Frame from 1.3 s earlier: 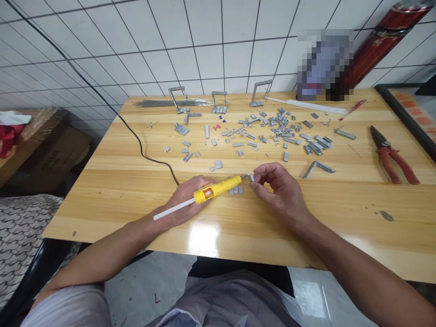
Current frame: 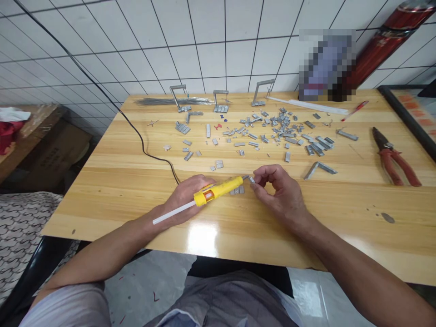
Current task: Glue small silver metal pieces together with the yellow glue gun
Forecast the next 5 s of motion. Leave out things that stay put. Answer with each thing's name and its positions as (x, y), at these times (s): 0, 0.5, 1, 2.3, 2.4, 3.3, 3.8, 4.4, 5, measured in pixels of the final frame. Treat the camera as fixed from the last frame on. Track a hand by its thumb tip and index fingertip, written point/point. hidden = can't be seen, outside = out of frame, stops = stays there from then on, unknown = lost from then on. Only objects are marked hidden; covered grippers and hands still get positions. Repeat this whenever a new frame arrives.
yellow glue gun: (215, 191) (213, 187) (212, 190) (219, 194) (220, 195) (225, 198) stops
small silver metal piece: (252, 179) (256, 175) (254, 173) stops
left hand: (212, 193)/(217, 190) (209, 189)/(214, 187) (212, 193)/(214, 189) (215, 199)/(223, 185) (217, 202)/(226, 183) (217, 201)/(231, 185) (217, 199)/(228, 182) (216, 197)/(228, 183) (215, 196)/(227, 184)
right hand: (253, 183)/(255, 177) (254, 179)/(259, 171) (254, 178)/(253, 169) stops

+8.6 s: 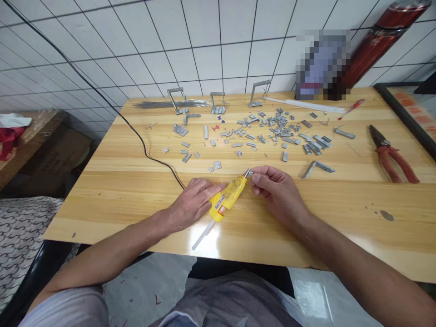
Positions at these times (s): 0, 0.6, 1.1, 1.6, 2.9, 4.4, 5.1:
yellow glue gun: (225, 199) (224, 199) (201, 184) (204, 183) stops
left hand: (212, 196)/(225, 185) (212, 197)/(225, 186) (204, 188)/(202, 184) (210, 188)/(202, 190) (211, 189)/(210, 187) (210, 191)/(206, 192) (210, 191)/(208, 191)

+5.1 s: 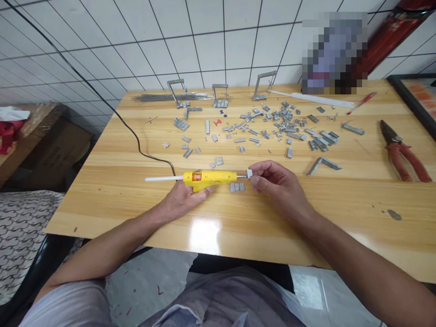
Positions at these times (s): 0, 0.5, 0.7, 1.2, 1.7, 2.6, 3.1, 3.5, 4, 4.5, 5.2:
yellow glue gun: (207, 178) (207, 178) (207, 178) (205, 176) (205, 176) (168, 147) (150, 152) (155, 156) stops
small silver metal piece: (249, 174) (249, 173) (249, 173) (249, 174) (249, 175) (252, 171) (247, 175) (252, 182) (249, 184) (247, 186) (246, 187)
left hand: (212, 188)/(210, 187) (212, 188)/(211, 187) (212, 189)/(210, 188) (210, 186)/(206, 188) (211, 186)/(207, 187) (175, 159)/(174, 156) (142, 164)/(145, 152) (160, 167)/(160, 159) (239, 189)/(241, 183) stops
right hand: (248, 178)/(251, 172) (248, 178)/(250, 173) (248, 177)/(250, 172) (248, 178)/(250, 173) (247, 179)/(249, 173) (252, 174)/(252, 170) (243, 180)/(246, 174) (252, 183)/(252, 180) (254, 185)/(248, 182) (251, 186)/(246, 184) (250, 186)/(245, 185)

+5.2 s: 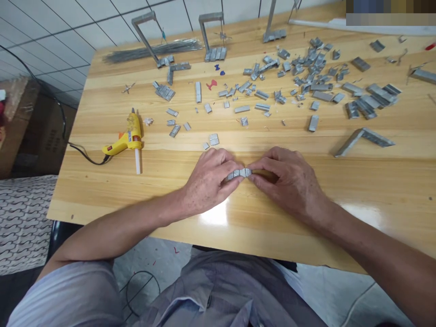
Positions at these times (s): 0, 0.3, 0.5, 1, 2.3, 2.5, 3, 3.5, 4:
left hand: (241, 176)/(244, 171) (240, 175)/(243, 171) (239, 175)/(242, 171) (241, 175)/(241, 171) (240, 177)/(241, 167) (239, 176)/(241, 169) (244, 188)/(248, 178) (242, 188)/(240, 192) (240, 183)/(240, 189)
right hand: (252, 171)/(247, 170) (253, 172)/(247, 167) (254, 174)/(249, 165) (253, 171)/(251, 174) (258, 172)/(255, 169) (256, 173)/(252, 170) (249, 179)/(252, 177) (246, 181)/(250, 184) (244, 185)/(248, 184)

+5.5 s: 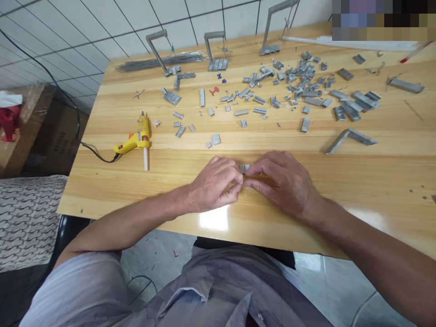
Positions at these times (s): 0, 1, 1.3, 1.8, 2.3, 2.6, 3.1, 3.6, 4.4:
left hand: (239, 182)/(238, 187) (240, 185)/(238, 188) (239, 186)/(239, 190) (238, 180)/(235, 185) (227, 167)/(227, 169) (228, 163)/(228, 162) (231, 164)/(232, 165) (240, 183)/(241, 182) (240, 187)/(237, 189)
right hand: (245, 178)/(248, 178) (243, 180)/(249, 182) (243, 179)/(249, 181) (262, 171)/(259, 182) (260, 169)/(263, 180) (264, 167)/(258, 176) (262, 165)/(259, 172) (248, 178)/(250, 182) (241, 183)/(246, 186)

